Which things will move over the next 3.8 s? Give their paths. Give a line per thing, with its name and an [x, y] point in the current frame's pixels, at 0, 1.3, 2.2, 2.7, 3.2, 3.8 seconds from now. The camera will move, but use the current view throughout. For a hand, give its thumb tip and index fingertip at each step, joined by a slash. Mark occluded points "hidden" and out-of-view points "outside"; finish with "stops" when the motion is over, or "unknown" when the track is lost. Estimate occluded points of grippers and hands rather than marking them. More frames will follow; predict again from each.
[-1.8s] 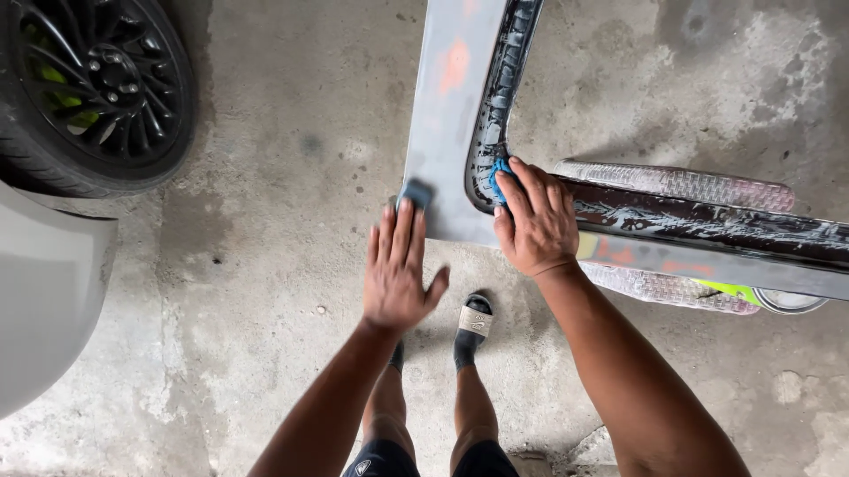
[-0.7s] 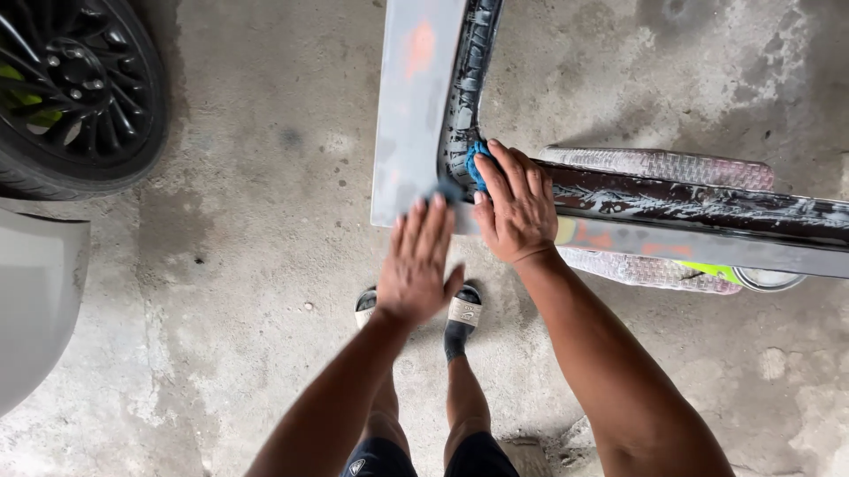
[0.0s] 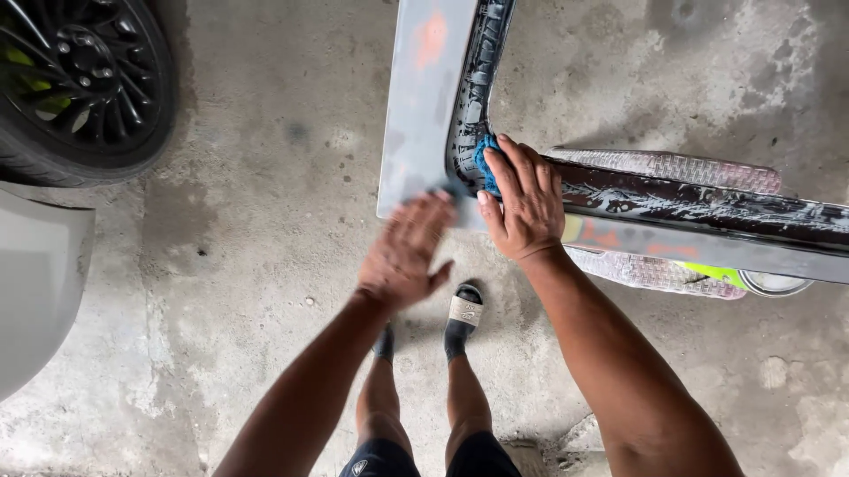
dark gray sandpaper block: [450, 195] [419, 174] [558, 390] [657, 427] [688, 375] [729, 275]
blue cloth rag: [490, 163] [613, 208] [600, 387] outside [646, 415] [567, 264]
left hand: [454, 263]/[448, 202] [407, 231]/[420, 186] [530, 405]/[547, 362] [601, 443]/[622, 388] [632, 437]/[622, 410] [522, 253]/[527, 239]
right hand: [482, 194]/[490, 149] [598, 228]/[618, 199] [646, 387]/[623, 353] [679, 460]/[670, 412] [706, 392]/[702, 371] [738, 286]/[744, 272]

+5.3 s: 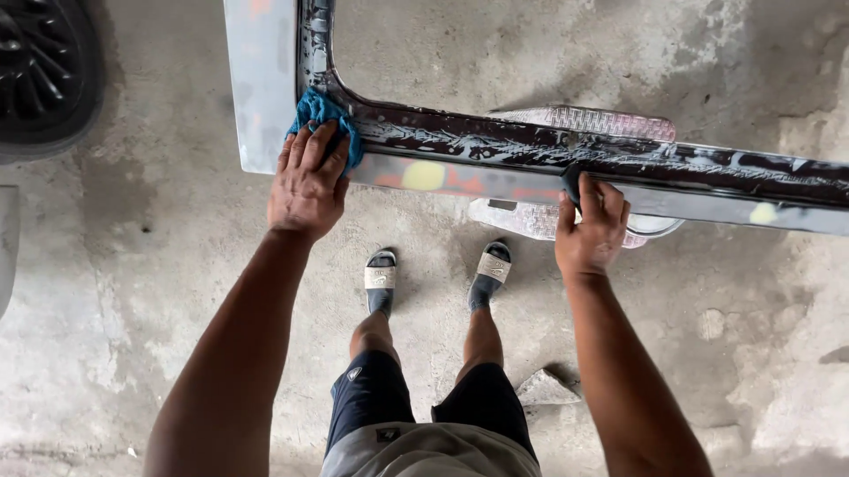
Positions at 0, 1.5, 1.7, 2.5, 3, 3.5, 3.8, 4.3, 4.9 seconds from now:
dark gray sandpaper block: [574, 183] [490, 182] [470, 178] [663, 196] [697, 191] [723, 195] [751, 196] outside outside
blue cloth rag: [325, 126] [330, 118] [349, 124] [557, 177] [557, 168] [610, 174] [633, 174] [798, 204] outside
left hand: [348, 174]/[349, 133] [360, 159]/[350, 125] [384, 165]/[370, 135] [537, 223]/[553, 184] [552, 196]/[544, 163] [607, 219]/[619, 183] [626, 219]/[638, 183] [787, 250]/[813, 215] outside
right hand: [561, 195]/[577, 177] [492, 209]/[475, 175] [477, 191]/[471, 168] [657, 216]/[670, 194] [695, 205]/[708, 188] [715, 211]/[722, 187] [744, 223]/[748, 188] outside outside

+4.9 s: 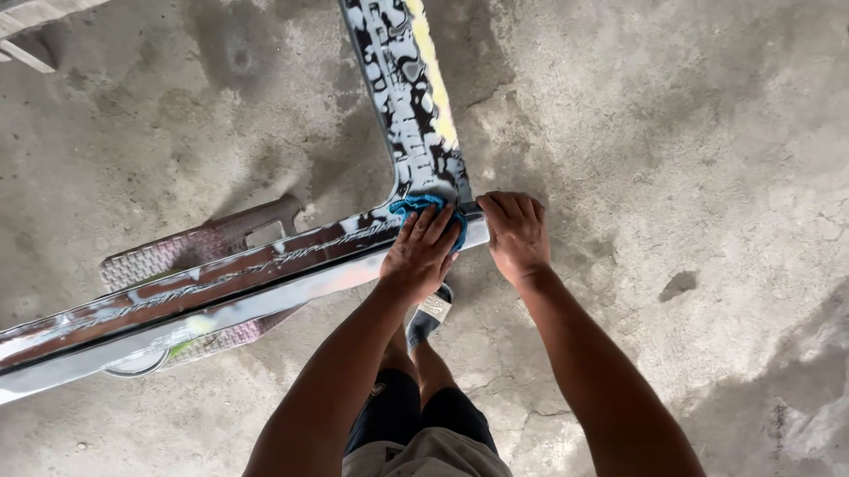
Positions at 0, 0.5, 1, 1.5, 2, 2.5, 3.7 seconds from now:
dark gray sandpaper block: [486, 212] [482, 150] [512, 67] outside outside outside outside
blue cloth rag: [427, 216] [410, 104] [457, 98] outside outside outside outside
left hand: [455, 256]/[458, 224] [437, 154]/[443, 117] [438, 91]/[437, 93] outside outside outside outside
right hand: [494, 221]/[481, 199] [489, 146]/[486, 145] [512, 53]/[509, 61] outside outside outside outside

